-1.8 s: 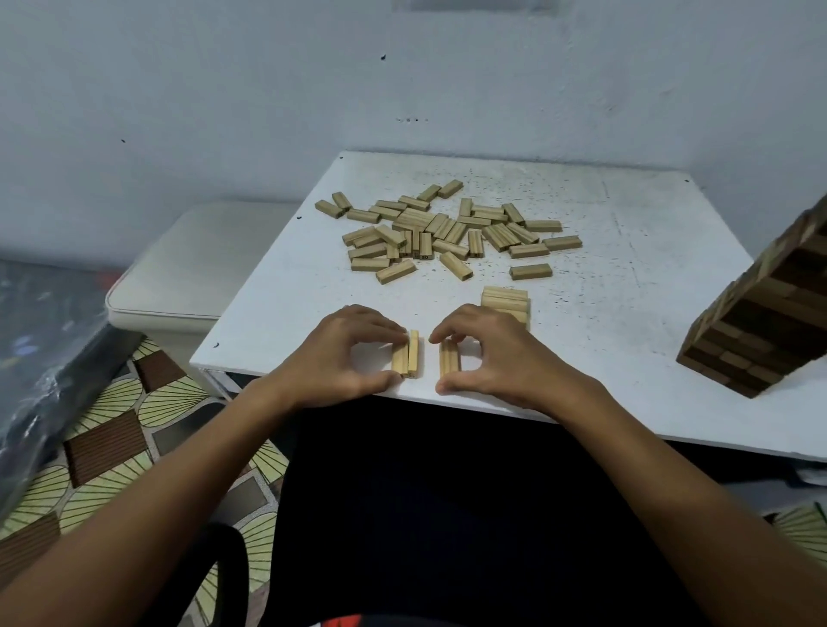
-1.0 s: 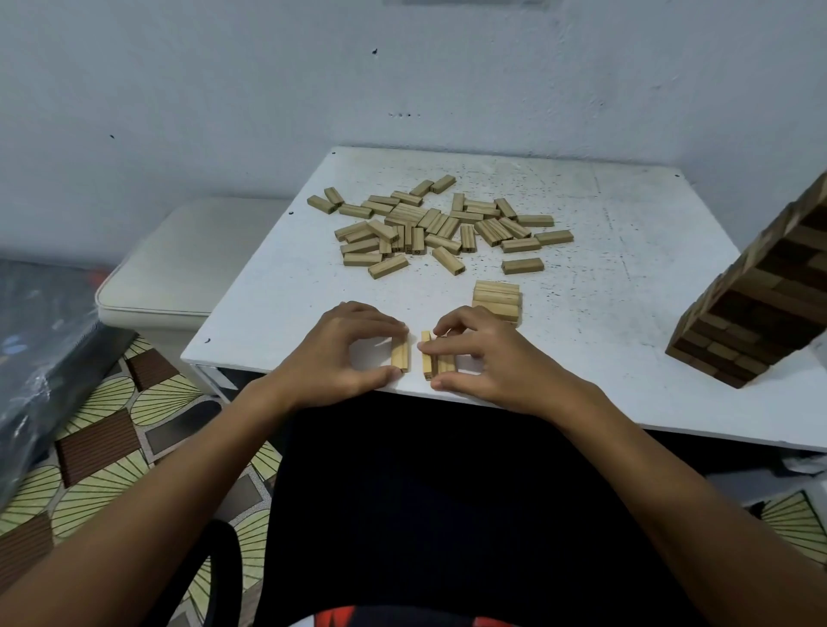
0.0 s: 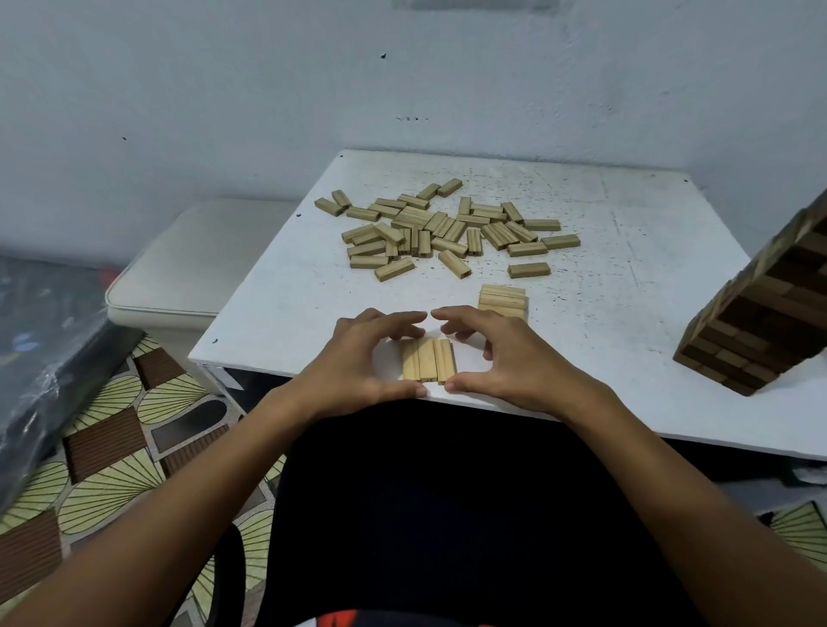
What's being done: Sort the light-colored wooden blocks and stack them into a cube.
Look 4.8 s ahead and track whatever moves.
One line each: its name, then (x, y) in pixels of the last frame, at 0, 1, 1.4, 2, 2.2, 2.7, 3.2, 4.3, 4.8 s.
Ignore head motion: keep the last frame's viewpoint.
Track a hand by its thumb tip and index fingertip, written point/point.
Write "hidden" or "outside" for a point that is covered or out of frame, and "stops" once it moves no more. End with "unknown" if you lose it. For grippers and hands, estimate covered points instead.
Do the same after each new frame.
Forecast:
light wooden block: (411, 359) (449, 317) (488, 288) (488, 294) stops
light wooden block: (428, 358) (465, 318) (502, 289) (504, 296) stops
light wooden block: (445, 359) (482, 318) (518, 290) (519, 297) stops
light wooden block: (454, 264) (454, 264) hidden hidden hidden hidden (457, 258) (456, 289) (455, 353)
light wooden block: (529, 270) (529, 270) (529, 270) (529, 270) (529, 270) (529, 270) (527, 268) (538, 280) (541, 353)
light wooden block: (527, 249) (527, 249) (527, 249) (527, 249) (527, 249) (527, 249) (527, 249) (556, 275) (563, 354)
left hand: (432, 389)/(429, 314) (468, 344)/(465, 266) (495, 310)/(498, 240) (496, 318)/(502, 253) (496, 319)/(502, 254) (493, 318)/(501, 257) (469, 265)/(460, 253) (465, 302)/(460, 291) (460, 371)/(461, 354)
right hand: (441, 382)/(428, 306) (481, 344)/(469, 272) (513, 315)/(511, 245) (513, 318)/(512, 251) (514, 318)/(512, 253) (513, 319)/(513, 250) (531, 259)/(533, 233) (537, 279)/(557, 286) (530, 358)/(563, 349)

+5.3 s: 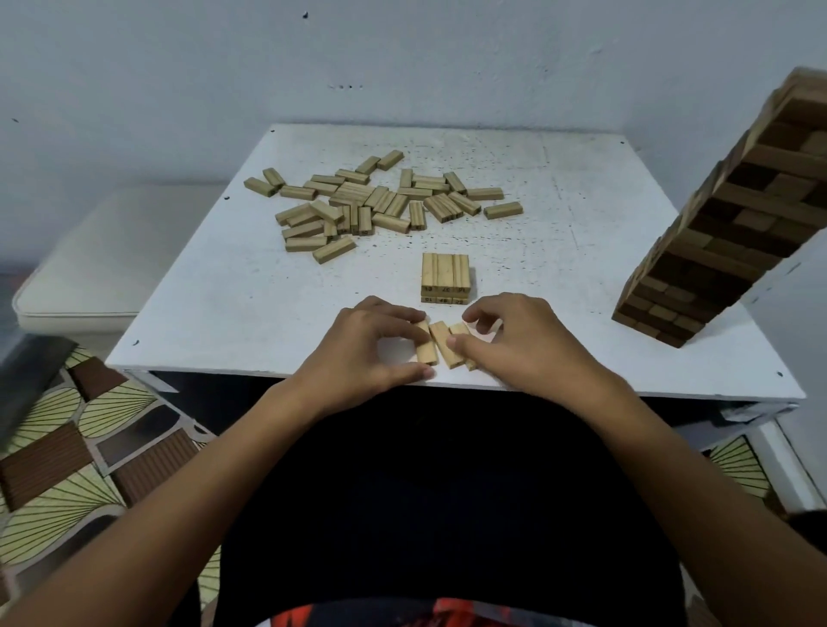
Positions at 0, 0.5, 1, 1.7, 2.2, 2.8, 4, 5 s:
light wooden block: (425, 344) (431, 342) (427, 344) (445, 334) (442, 336) (445, 337) (446, 335) (444, 244)
light wooden block: (446, 344) (449, 342) (444, 341) (450, 351) (445, 352) (445, 352) (446, 350) (444, 256)
light wooden block: (465, 344) (467, 346) (461, 348) (446, 365) (445, 366) (445, 366) (445, 363) (442, 269)
left hand: (436, 367)/(435, 334) (448, 364)/(440, 337) (461, 378)/(444, 338) (433, 318)/(414, 255) (378, 304)/(393, 264) (394, 305)/(408, 269) (437, 376)/(433, 310) (430, 282)/(424, 234)
right hand: (445, 332)/(457, 316) (467, 364)/(453, 336) (468, 354)/(450, 346) (514, 273)/(497, 258) (521, 307)/(519, 249) (509, 299)/(505, 259) (464, 375)/(456, 313) (456, 283)/(451, 231)

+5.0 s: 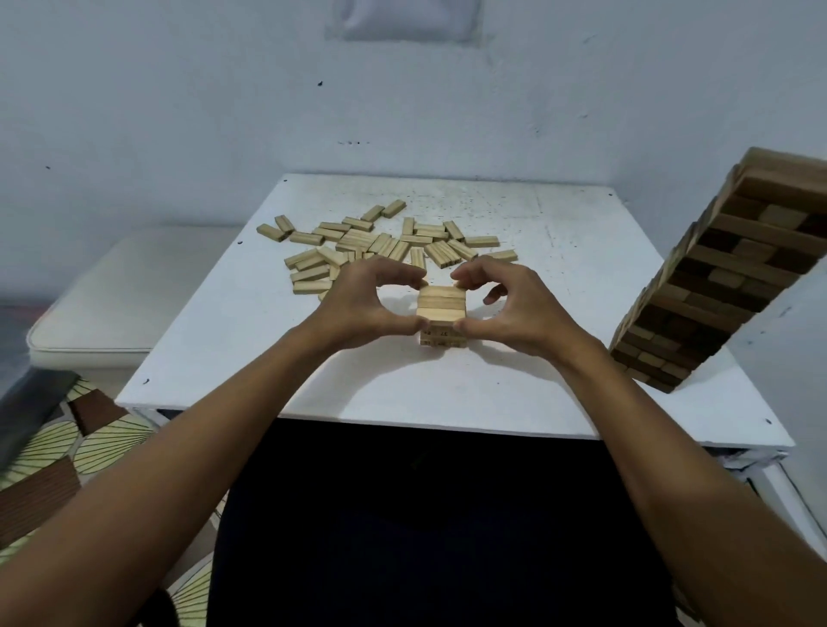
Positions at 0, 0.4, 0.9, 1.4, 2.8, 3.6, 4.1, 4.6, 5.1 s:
left hand: (429, 327)/(424, 281) (424, 327)/(424, 286) (433, 327)/(430, 290) (435, 311)/(430, 272) (438, 342)/(431, 273) (435, 332)/(429, 288) (393, 268)/(404, 260) (402, 276)/(398, 266) (404, 278)/(399, 267)
right hand: (454, 329)/(449, 280) (455, 327)/(451, 284) (458, 330)/(452, 286) (459, 315)/(454, 278) (443, 347)/(471, 250) (444, 335)/(470, 256) (507, 268)/(496, 264) (494, 269)/(485, 274) (486, 275)/(483, 272)

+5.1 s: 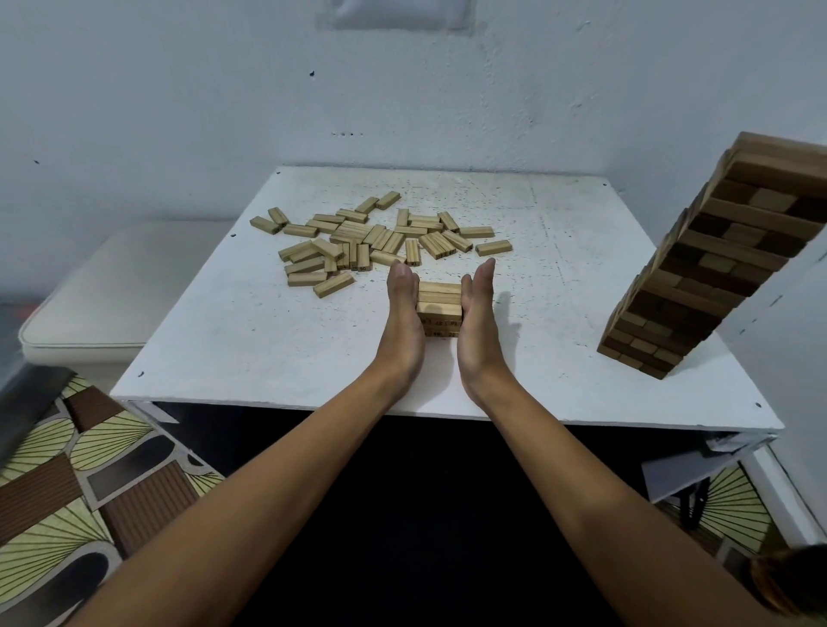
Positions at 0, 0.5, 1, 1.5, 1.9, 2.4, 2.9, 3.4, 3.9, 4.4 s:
light wooden block: hidden hidden hidden hidden (276, 342) (267, 356) (291, 359) (293, 356) (298, 350) (382, 298)
light wooden block: (332, 283) (332, 283) (331, 279) (310, 305) (294, 332) (288, 339) (304, 356) (307, 355) (313, 348) (398, 298)
light wooden block: hidden hidden hidden (349, 298) (328, 336) (313, 333) (329, 349) (329, 351) (329, 347) (414, 298)
left hand: (398, 267)/(394, 258) (384, 266)/(388, 256) (341, 295)/(339, 280) (307, 309)/(310, 319) (303, 339)/(298, 329) (273, 374)/(278, 339) (301, 378)/(296, 346) (310, 381)/(294, 314) (317, 370)/(300, 305) (395, 325)/(385, 256)
right hand: (480, 263)/(477, 261) (473, 248)/(481, 237) (357, 271)/(347, 241) (369, 296)/(353, 300) (327, 343)/(318, 327) (292, 357)/(286, 320) (316, 375)/(297, 309) (334, 369)/(313, 295) (326, 371)/(316, 301) (407, 322)/(408, 253)

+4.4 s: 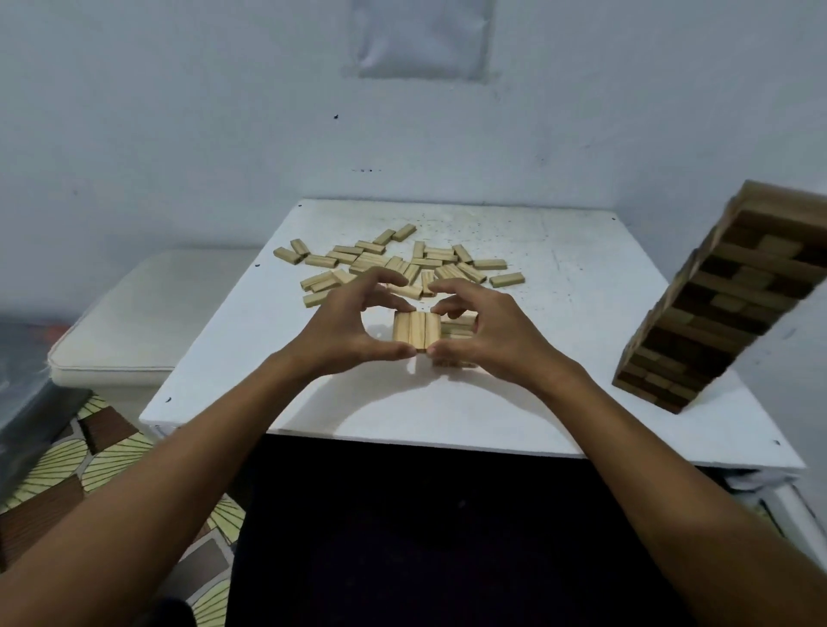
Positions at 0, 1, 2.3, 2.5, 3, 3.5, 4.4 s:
light wooden block: (402, 330) (443, 322) stops
light wooden block: (417, 331) (457, 323) stops
light wooden block: (433, 331) (471, 323) stops
light wooden block: hidden hidden hidden hidden hidden (452, 289) (406, 375)
light wooden block: hidden hidden hidden hidden (474, 270) (487, 286) (499, 366)
left hand: (414, 356)/(405, 290) (451, 345)/(448, 285) (441, 300)/(437, 288) (432, 284)/(432, 276) (458, 278)/(468, 273) (434, 290)/(456, 295) (392, 397)/(407, 392)
right hand: (426, 354)/(427, 287) (468, 344)/(468, 281) (475, 295)/(479, 271) (494, 282)/(490, 265) (486, 293)/(472, 268) (506, 309)/(492, 292) (528, 406)/(509, 377)

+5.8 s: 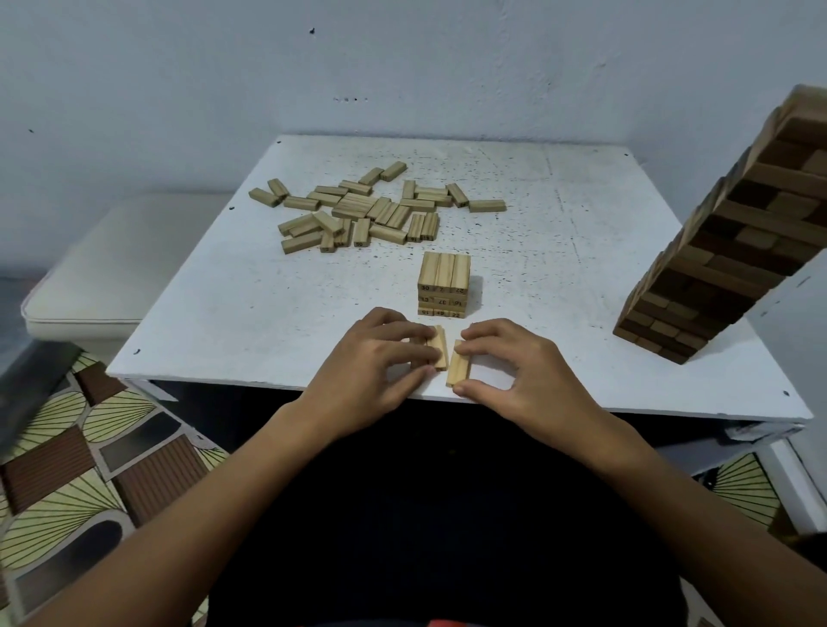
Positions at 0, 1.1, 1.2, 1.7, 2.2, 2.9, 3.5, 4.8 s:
light wooden block: (438, 348) (430, 354) (430, 353) (423, 359) (421, 359) (424, 360) (423, 358) (444, 263)
light wooden block: (420, 352) (416, 349) (421, 344) (417, 344) (419, 344) (426, 344) (424, 343) (446, 250)
light wooden block: (459, 363) (442, 365) (438, 368) (423, 374) (421, 375) (423, 375) (423, 373) (442, 275)
left hand: (435, 366)/(440, 355) (448, 387)/(433, 363) (437, 385)/(433, 362) (397, 315)/(399, 274) (339, 293)/(363, 267) (410, 339)/(401, 297) (410, 389)/(410, 336) (429, 287)/(421, 226)
right hand: (453, 386)/(450, 349) (449, 370)/(449, 359) (442, 375)/(446, 365) (489, 303)/(480, 279) (495, 302)/(513, 260) (445, 338)/(448, 315) (439, 388)/(435, 324) (461, 291)/(459, 236)

